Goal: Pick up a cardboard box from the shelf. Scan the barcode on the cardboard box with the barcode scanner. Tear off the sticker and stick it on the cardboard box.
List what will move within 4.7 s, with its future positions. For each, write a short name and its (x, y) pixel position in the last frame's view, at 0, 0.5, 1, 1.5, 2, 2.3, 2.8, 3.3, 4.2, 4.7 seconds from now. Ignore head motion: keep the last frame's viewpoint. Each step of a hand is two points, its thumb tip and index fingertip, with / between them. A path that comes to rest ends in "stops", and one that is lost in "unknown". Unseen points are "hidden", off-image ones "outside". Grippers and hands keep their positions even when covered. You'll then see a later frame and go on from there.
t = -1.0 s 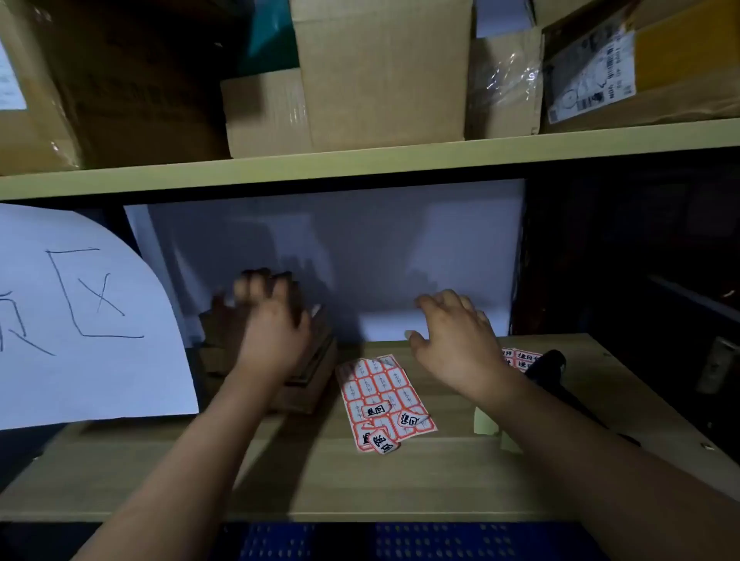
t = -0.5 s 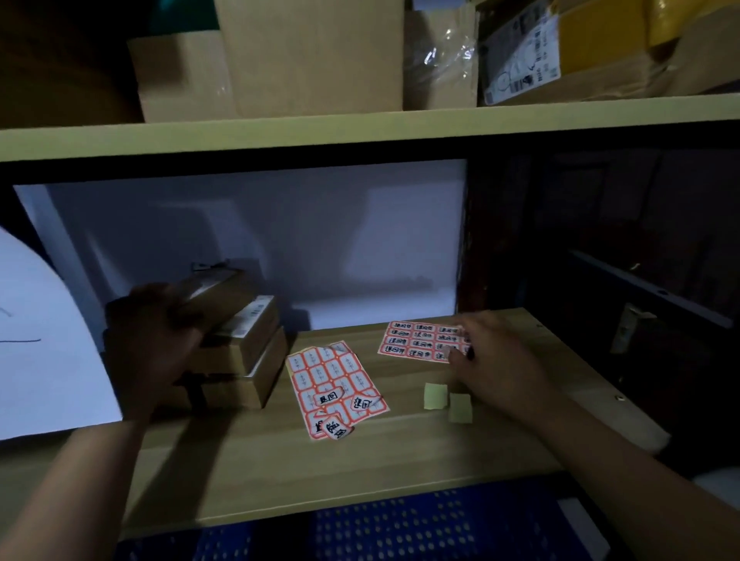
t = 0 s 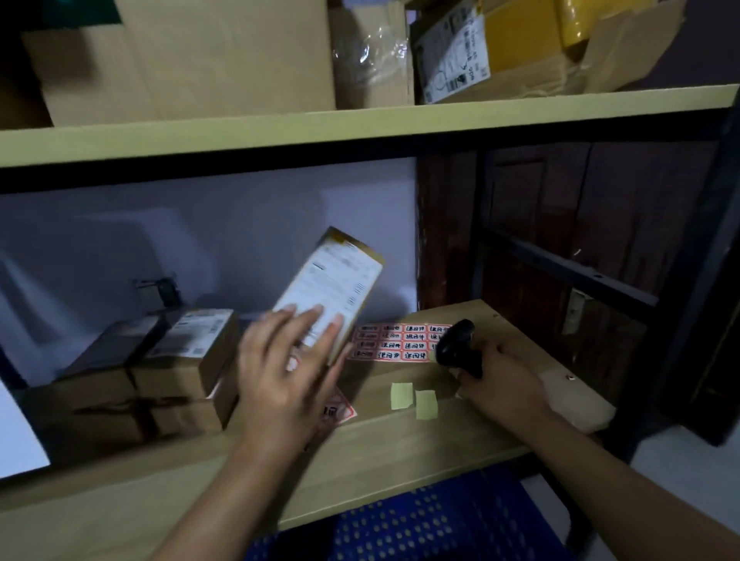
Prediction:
small cardboard box with white shipping label: (327, 295) (329, 303) (323, 305) (324, 305) (302, 309) (286, 314) (230, 320) (249, 352) (258, 338) (254, 321)
black handheld barcode scanner: (468, 356) (434, 317) (422, 317) (409, 319) (443, 341) (439, 350) (448, 358) stops
red-bordered sticker with black writing: (334, 411) (334, 411) (334, 411) (334, 411) (334, 411) (334, 411) (334, 411) (335, 373) (265, 354) (262, 340)
sheet of mostly blank red-bordered labels: (327, 403) (327, 403) (327, 403) (327, 403) (327, 403) (327, 403) (327, 403) (289, 379) (274, 417) (274, 417)
left hand: (335, 345)/(326, 318) (328, 360)/(339, 332) (322, 359)/(333, 333) (321, 367)/(335, 334) (311, 350)/(301, 327) (294, 353)/(282, 330) (237, 357)/(217, 338) (258, 394)/(244, 374) (279, 380)/(241, 349) (279, 368)/(240, 348)
right hand: (457, 369)/(474, 359) (443, 279)/(405, 307) (423, 272)/(390, 306) (409, 278)/(376, 311) (435, 357)/(447, 325) (427, 369)/(442, 332) (360, 377)/(355, 364) (334, 368)/(331, 371) (255, 345)/(262, 334) (268, 357)/(298, 314)

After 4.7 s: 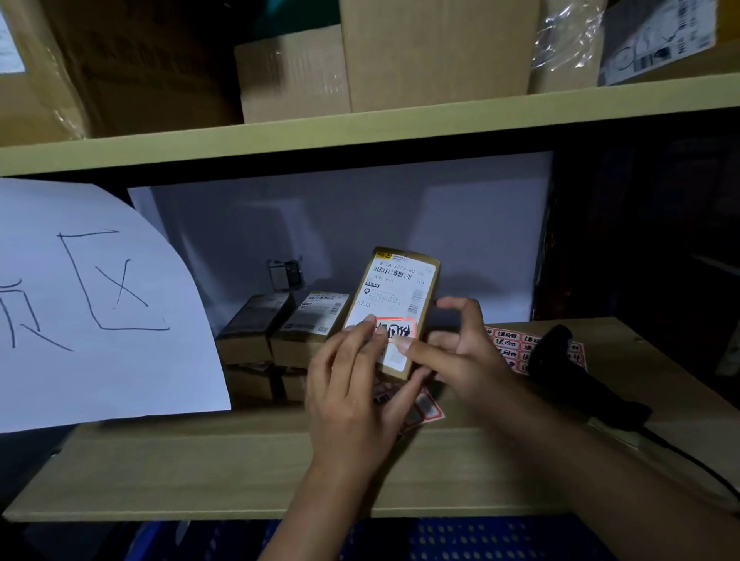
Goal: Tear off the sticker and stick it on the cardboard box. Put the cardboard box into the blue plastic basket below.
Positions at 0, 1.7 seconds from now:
small cardboard box with white shipping label: (391, 310) outside
red-bordered sticker with black writing: (395, 330) outside
left hand: (412, 360)/(374, 334) outside
right hand: (402, 347)/(430, 309) outside

